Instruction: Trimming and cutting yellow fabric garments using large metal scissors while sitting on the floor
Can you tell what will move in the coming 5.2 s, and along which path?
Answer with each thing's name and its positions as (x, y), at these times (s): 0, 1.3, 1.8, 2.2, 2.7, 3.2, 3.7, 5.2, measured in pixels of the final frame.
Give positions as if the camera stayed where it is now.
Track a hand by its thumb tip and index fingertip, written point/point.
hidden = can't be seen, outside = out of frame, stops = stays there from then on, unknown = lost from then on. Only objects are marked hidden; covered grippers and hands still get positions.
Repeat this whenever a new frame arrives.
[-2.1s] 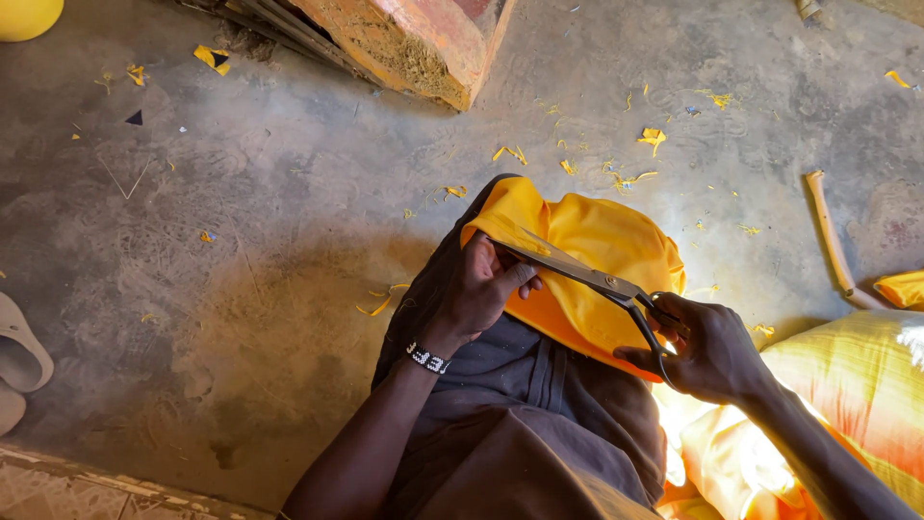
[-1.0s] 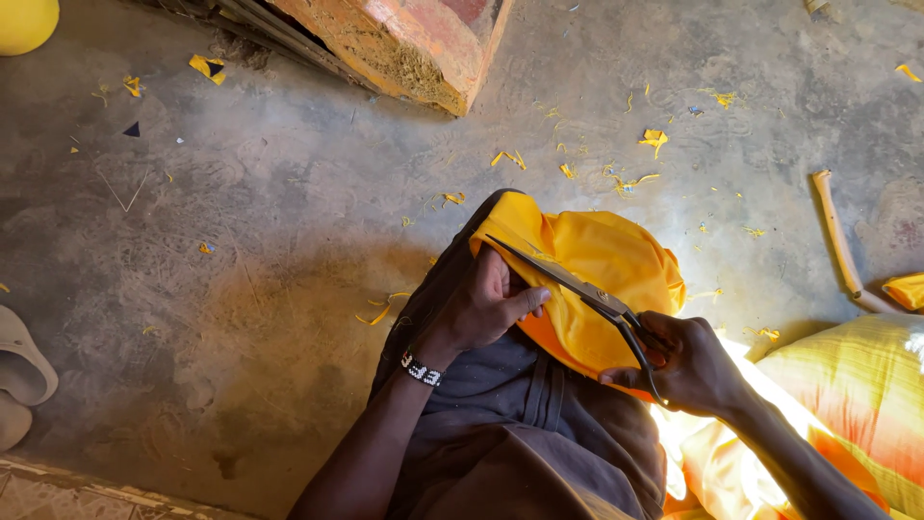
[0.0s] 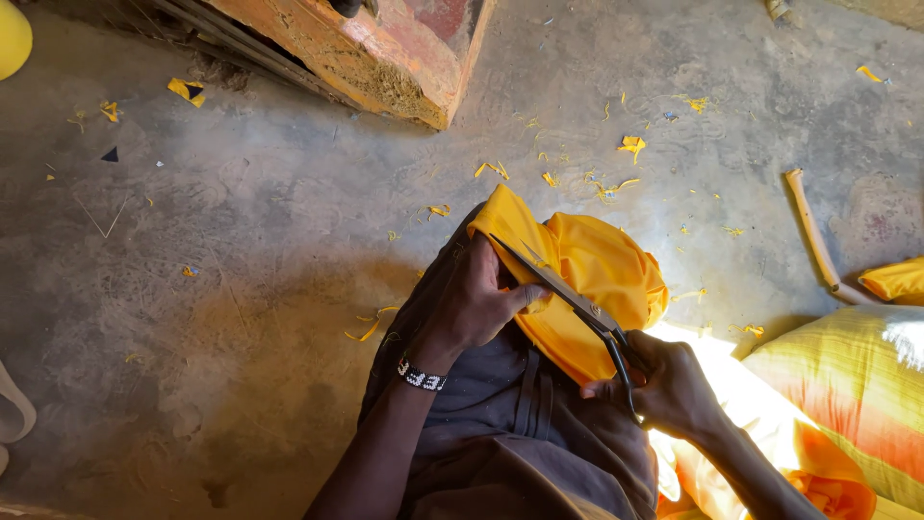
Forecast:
large metal scissors: (589, 311) (605, 313) (608, 322) (609, 319) (610, 325) (628, 319) (653, 331) (647, 324)
yellow fabric garment: (577, 277) (590, 272) (595, 283) (597, 273) (595, 278) (618, 272) (629, 256) (640, 263)
left hand: (540, 293)/(524, 248) (555, 294)/(542, 244) (543, 276)/(548, 253) (565, 302)/(552, 261) (549, 290)/(551, 251) (586, 295)/(574, 252) (611, 304)/(605, 251) (617, 316)/(623, 273)
right hand: (585, 398)/(635, 382) (586, 402)/(634, 382) (600, 404)/(631, 397) (592, 409)/(639, 394) (599, 415)/(653, 408) (620, 405)/(661, 402) (633, 414)/(688, 406) (633, 405)/(685, 398)

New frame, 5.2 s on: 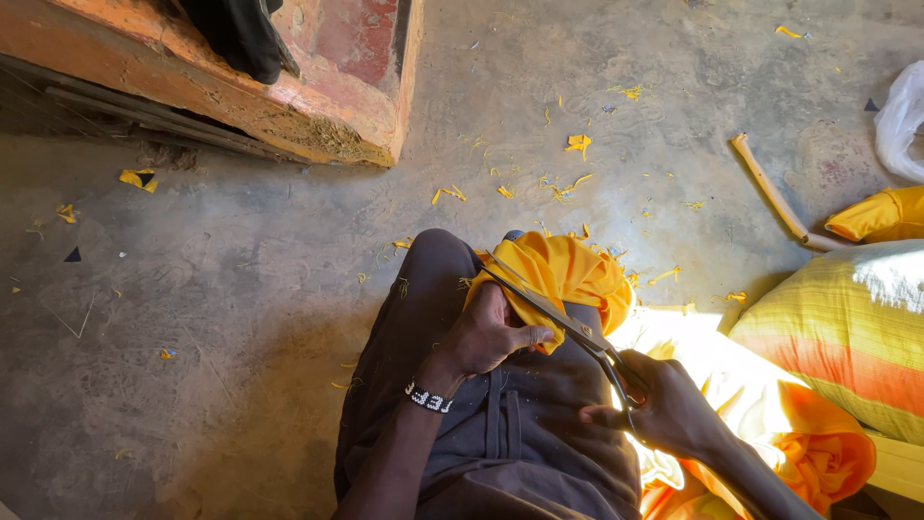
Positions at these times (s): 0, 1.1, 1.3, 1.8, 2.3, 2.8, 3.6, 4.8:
large metal scissors: (585, 335) (595, 237) (651, 234) (905, 204) (595, 222) (452, 230) (451, 236) (446, 245)
yellow fabric garment: (557, 280) (549, 290) (566, 305) (664, 326) (708, 393) (486, 357) (492, 351) (500, 347)
left hand: (545, 337)/(545, 293) (569, 364)/(567, 349) (544, 335)/(521, 312) (629, 348)/(628, 332) (536, 420)/(541, 437) (371, 363)/(360, 355) (363, 305)/(372, 306) (384, 303)/(390, 307)
right hand: (584, 420)/(633, 403) (574, 331)/(591, 320) (621, 326)/(631, 313) (810, 332)/(843, 316) unknown

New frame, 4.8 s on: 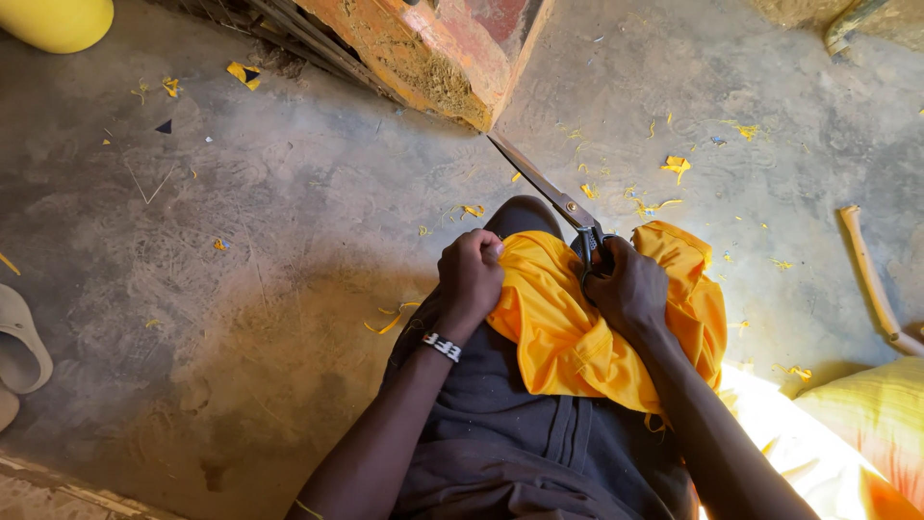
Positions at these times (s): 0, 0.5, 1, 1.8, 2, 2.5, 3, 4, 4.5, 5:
large metal scissors: (570, 208) (601, 233) (615, 279) (597, 277) (585, 274) (605, 283) (591, 280) (801, 118) (573, 276) (635, 276)
yellow fabric garment: (592, 325) (606, 332) (607, 337) (609, 335) (607, 336) (609, 336) (608, 337) (645, 305) (617, 313) (625, 330)
left hand: (495, 246)/(499, 251) (486, 247)/(491, 256) (484, 250)/(484, 253) (480, 254)/(482, 250) (482, 252)/(482, 249) (475, 247)/(475, 245) (455, 249)/(457, 244) (515, 253)/(519, 250) (424, 264)/(445, 241) (497, 270)/(494, 270)
right hand: (591, 280)/(601, 267) (634, 296)/(655, 280) (660, 346)/(685, 325) (657, 333)/(676, 315) (635, 336)/(663, 311) (644, 358)/(680, 334) (640, 338)/(661, 315) (771, 205)/(799, 196) (601, 333)/(616, 334) (665, 347)/(697, 330)

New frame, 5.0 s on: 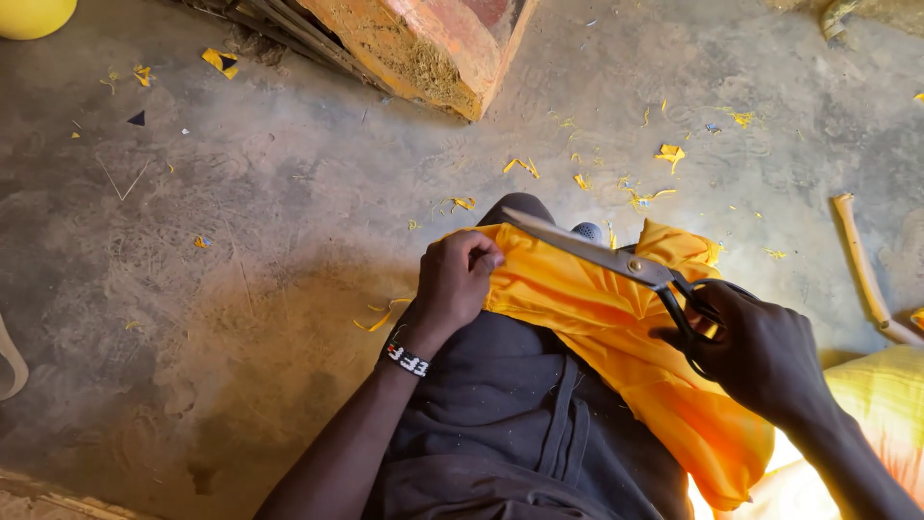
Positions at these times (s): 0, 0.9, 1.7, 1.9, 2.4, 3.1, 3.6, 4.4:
large metal scissors: (634, 266) (619, 276) (621, 288) (620, 288) (618, 289) (605, 276) (584, 269) (703, 265)
left hand: (493, 261)/(490, 261) (484, 258)/(491, 255) (488, 250)/(480, 245) (478, 241)/(480, 243) (485, 248)/(491, 237) (473, 241)/(472, 235) (467, 239)/(468, 237) (417, 247)/(408, 288)
right hand: (664, 338)/(696, 320) (681, 334)/(697, 292) (663, 359)/(694, 335) (659, 359)/(693, 342) (655, 361)/(692, 348) (655, 341)/(681, 322) (651, 323)/(646, 290) (706, 338)/(736, 337)

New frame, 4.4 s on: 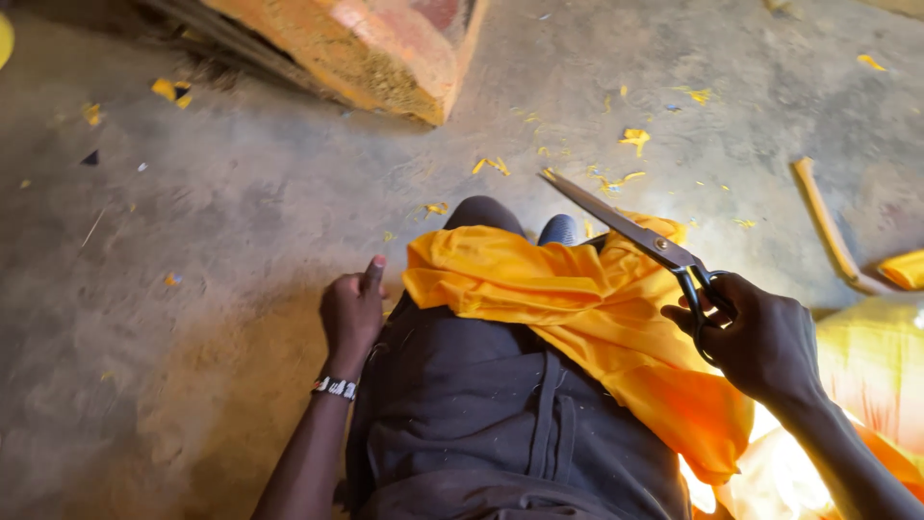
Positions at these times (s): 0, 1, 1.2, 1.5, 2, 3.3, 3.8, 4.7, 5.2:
large metal scissors: (661, 247) (843, 257) outside outside outside (654, 205) (502, 238) (509, 231) (556, 248)
yellow fabric garment: (606, 311) (670, 257) (765, 201) outside (807, 231) (605, 299) (544, 290) (549, 291) (540, 292)
left hand: (381, 259)/(378, 300) (640, 98)/(641, 83) (639, 86)/(632, 30) (637, 185)/(649, 149) (580, 251)/(579, 270) (453, 262)/(456, 245) (460, 293)/(448, 275) (437, 282)/(445, 283) (459, 277)/(451, 275)
right hand: (671, 317)/(699, 314) (802, 324)/(817, 321) outside unknown

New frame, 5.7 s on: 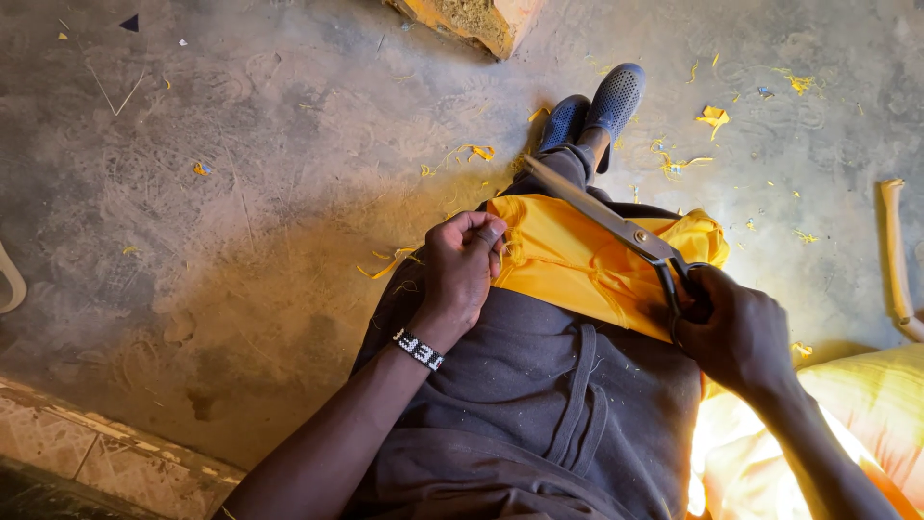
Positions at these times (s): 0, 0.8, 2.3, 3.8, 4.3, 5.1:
large metal scissors: (640, 238) (639, 268) (664, 286) (650, 300) (609, 274) (691, 257)
yellow fabric garment: (606, 267) (612, 273) (624, 272) (622, 266) (626, 271) (613, 276)
left hand: (501, 227)/(506, 227) (502, 226)/(502, 231) (517, 242)/(517, 238) (515, 254)/(515, 252) (429, 197)/(433, 197) (533, 266)/(508, 260)
right hand: (664, 308)/(690, 303) (706, 322)/(719, 288) (728, 341)/(755, 333) (707, 363)/(743, 358) (645, 331)/(680, 329) (672, 351)/(691, 343)

